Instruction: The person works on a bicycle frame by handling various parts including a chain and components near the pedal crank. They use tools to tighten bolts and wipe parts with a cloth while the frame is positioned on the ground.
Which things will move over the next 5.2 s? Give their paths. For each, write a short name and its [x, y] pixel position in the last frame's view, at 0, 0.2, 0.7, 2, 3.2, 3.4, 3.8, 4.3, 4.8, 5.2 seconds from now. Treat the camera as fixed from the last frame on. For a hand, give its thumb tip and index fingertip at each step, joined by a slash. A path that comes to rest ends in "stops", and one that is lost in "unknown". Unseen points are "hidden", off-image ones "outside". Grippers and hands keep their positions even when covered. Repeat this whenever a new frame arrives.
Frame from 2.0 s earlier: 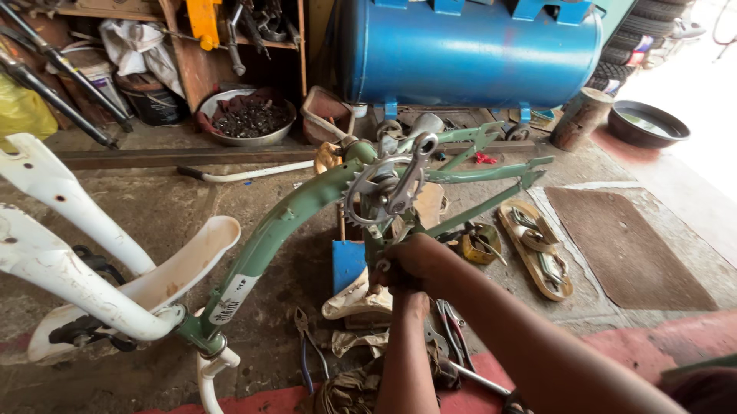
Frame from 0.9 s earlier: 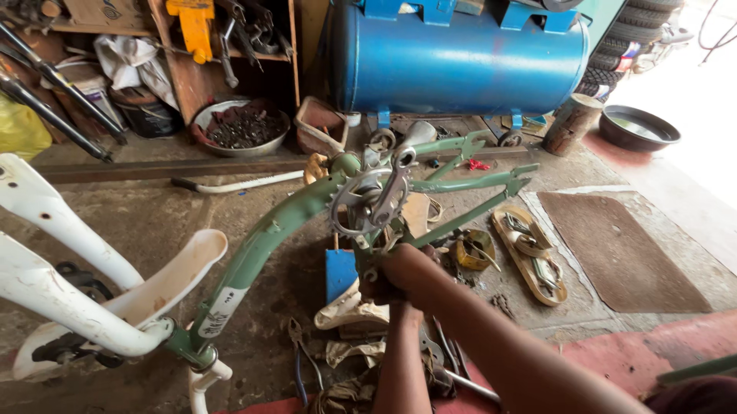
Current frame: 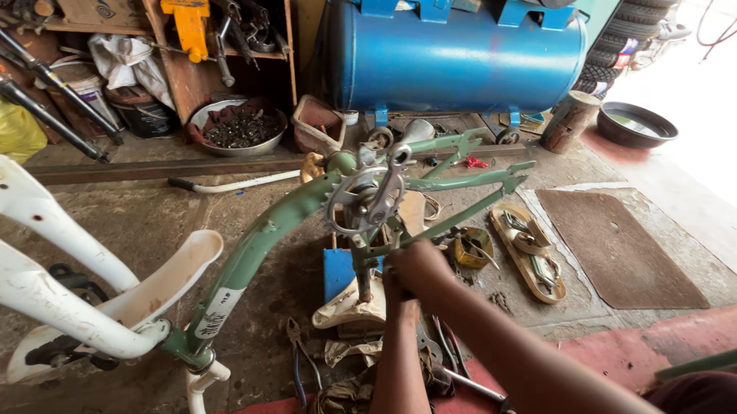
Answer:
green bicycle frame with white fork: [313, 195] [310, 194] [307, 198] [318, 191] [313, 194] [315, 195] [315, 201] [311, 202] [327, 203] [327, 203]
small silver spanner: [393, 253] [378, 258] [406, 243] [387, 256] [404, 239] [402, 238] [403, 272] hidden hidden hidden
left hand: [395, 258]/[407, 249] [422, 253]/[426, 256] [417, 256]/[417, 255] [406, 279]/[399, 271] [416, 256]/[419, 255] [412, 258]/[418, 252] [406, 261]/[410, 250] [390, 275]/[370, 261] [353, 278]/[323, 259] [299, 249]/[286, 251]
right hand: [395, 254]/[390, 267] [373, 265]/[386, 269] [411, 256]/[410, 265] [382, 257]/[378, 266] [410, 252]/[404, 262] [406, 260]/[399, 266] [410, 283]/[405, 284] [457, 284]/[463, 287] [410, 278]/[398, 278] [405, 273]/[389, 263]

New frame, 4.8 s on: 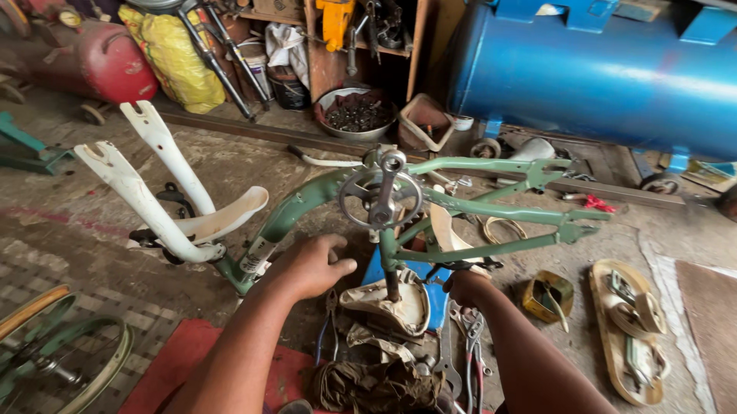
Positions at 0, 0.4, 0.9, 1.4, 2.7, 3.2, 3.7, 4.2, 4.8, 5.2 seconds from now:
green bicycle frame with white fork: [332, 186] [332, 186] [325, 181] [332, 180] [331, 169] stops
dirty cream rag: [380, 344] [380, 344] [380, 344] [380, 344] [348, 318] [208, 289] [147, 403] stops
olive-brown cloth: [368, 385] [368, 385] [368, 385] [368, 385] [368, 385] [368, 385] [375, 383] [360, 252] [358, 220] [328, 211]
black rag: hidden hidden outside outside outside outside outside outside [385, 396] [310, 321]
left hand: [354, 263]/[342, 240] [305, 221]/[300, 220] [164, 169]/[112, 151] [162, 153]/[150, 156] [353, 268]/[348, 239] [195, 267]/[198, 264] [182, 288]/[171, 264] [352, 240]/[364, 214] [357, 207]/[352, 180] [328, 198]/[321, 174]
right hand: [455, 298]/[444, 293] [449, 290]/[439, 275] [513, 261]/[514, 266] [549, 219]/[541, 215] [361, 334]/[355, 313] [338, 323]/[344, 300] [382, 376]/[386, 362] [376, 264]/[377, 220] outside/[391, 374] [326, 330]/[324, 316]

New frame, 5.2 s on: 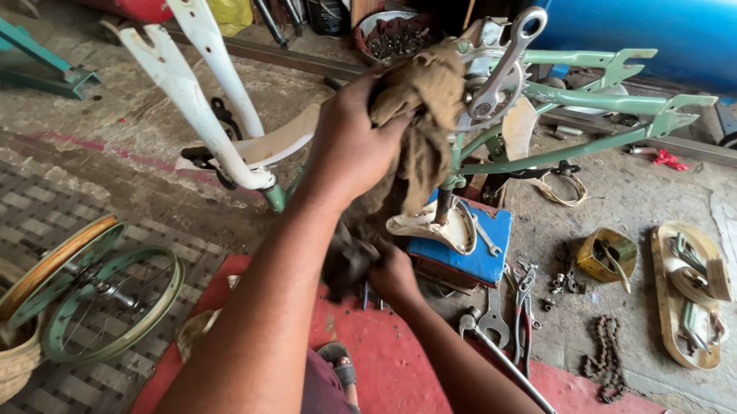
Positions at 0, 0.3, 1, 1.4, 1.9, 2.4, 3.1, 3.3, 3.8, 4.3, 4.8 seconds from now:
green bicycle frame with white fork: [458, 127] [458, 127] [458, 127] [458, 127] [458, 127] [458, 127] [428, 92] [416, 82] [414, 89] [415, 88] [423, 90]
olive-brown cloth: [420, 121] [409, 133] [586, 149] [597, 164] outside outside [718, 392] [697, 375] stops
black rag: [349, 260] [334, 218] stops
large flat steel wrench: [493, 314] [493, 314] [493, 314] [493, 314] [493, 314] [493, 314] [493, 314] [493, 314] [493, 314] [493, 314] [517, 270]
red-handled groove pliers: [524, 313] [524, 313] [524, 313] [524, 313] [524, 313] [524, 313] [524, 313] [524, 313] [524, 313] [524, 313] [581, 302]
short silver open-end spanner: [510, 277] [510, 277] [510, 277] [510, 277] [510, 277] [510, 277] [510, 277] [510, 277] [510, 277] [510, 277] [544, 268]
left hand: [409, 111]/[400, 81] [398, 136]/[392, 97] [523, 138]/[525, 127] [497, 103]/[521, 104] [662, 130]/[671, 146] [632, 120]/[637, 133] [626, 146]/[645, 67] [616, 148]/[631, 71] [610, 148]/[629, 78] [609, 140]/[638, 78] [608, 135]/[642, 76]
right hand: [371, 269]/[368, 255] [373, 232]/[376, 213] [540, 192]/[500, 162] [545, 219]/[508, 204] [720, 208]/[730, 161] [694, 234]/[685, 210] [682, 345]/[689, 359] [644, 309]/[688, 284] outside [486, 291]/[491, 276] [527, 289]/[531, 275]

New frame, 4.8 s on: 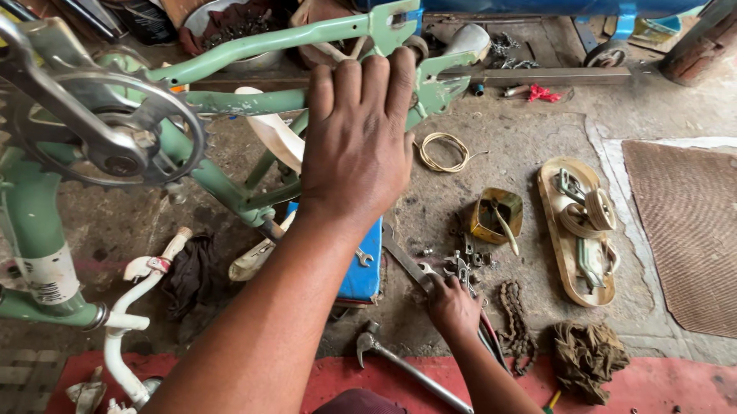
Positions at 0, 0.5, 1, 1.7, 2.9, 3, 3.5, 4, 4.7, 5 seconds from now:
green bicycle frame with white fork: [69, 144] [95, 149] [129, 144] [68, 140] [161, 151] [159, 151] [164, 156] [157, 150] [86, 137] [130, 130]
large flat steel wrench: [417, 274] [411, 285] [517, 317] [529, 335] [529, 335] [529, 335] [518, 311] [560, 332] stops
red-handled groove pliers: [474, 305] [479, 316] [479, 316] [479, 316] [472, 303] [472, 302] [465, 327] stops
left hand: [403, 130]/[396, 47] [405, 132]/[391, 51] [400, 136]/[381, 52] [395, 118]/[392, 46] [390, 127]/[379, 60] [387, 127]/[379, 58] [389, 126]/[380, 57] [396, 129]/[388, 57] [406, 149]/[388, 49] [369, 200]/[358, 97]
right hand: [429, 294]/[432, 275] [411, 312]/[430, 301] [522, 357]/[536, 341] [387, 293]/[387, 289] [466, 323]/[498, 308] [466, 316]/[493, 311] [512, 316]/[537, 296] [468, 276]/[475, 254] [428, 215]/[449, 186] [406, 142]/[441, 52]

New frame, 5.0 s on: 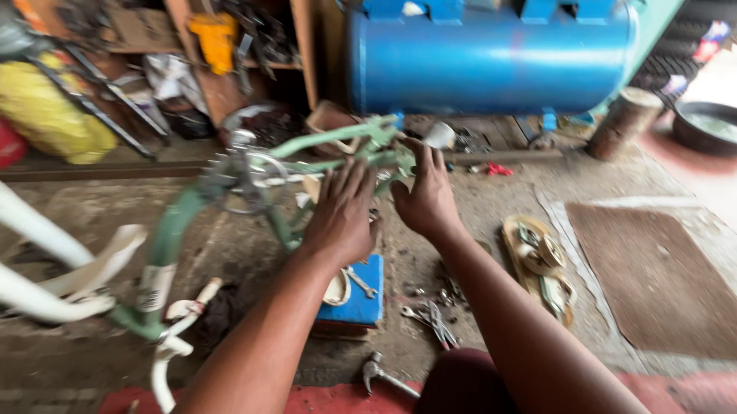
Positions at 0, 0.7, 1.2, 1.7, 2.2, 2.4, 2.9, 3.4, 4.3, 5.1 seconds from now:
rusty bicycle chain: [502, 344] [502, 344] [502, 344] [502, 344] [502, 344] [502, 344] [502, 344] [502, 344] [500, 365] [431, 208]
left hand: [375, 217]/[369, 163] [163, 226]/[140, 197] outside outside [100, 285]/[104, 272] [218, 250]/[221, 236] [406, 242]/[399, 222] [462, 264]/[453, 247] [464, 286]/[457, 267] [409, 206]/[399, 188]
right hand: [393, 186]/[408, 143] [287, 205]/[291, 165] [76, 333]/[40, 297] [83, 328]/[58, 296] [308, 219]/[314, 187] [391, 206]/[401, 177] [580, 192]/[575, 181] [526, 321]/[540, 328] [499, 364]/[512, 363] [454, 189]/[464, 182]

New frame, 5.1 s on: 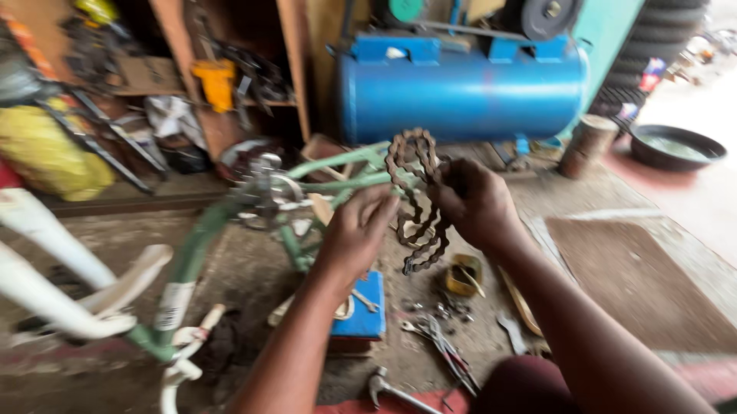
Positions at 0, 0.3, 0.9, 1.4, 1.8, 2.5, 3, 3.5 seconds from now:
rusty bicycle chain: [418, 201] [323, 205] [301, 209] [292, 213] [285, 224] [306, 258] [297, 248] [310, 254]
left hand: [401, 202]/[392, 192] [331, 168]/[340, 169] [279, 225]/[272, 209] [280, 218]/[273, 213] [247, 171]/[237, 176] [340, 240]/[332, 236] [340, 243]/[330, 235] [341, 249]/[329, 243]
right hand: [435, 190]/[443, 186] [362, 176]/[369, 162] [351, 196]/[352, 197] [359, 182]/[360, 180] [365, 185]/[369, 180] [352, 173]/[344, 188] [349, 171]/[343, 178] [347, 177]/[346, 175]

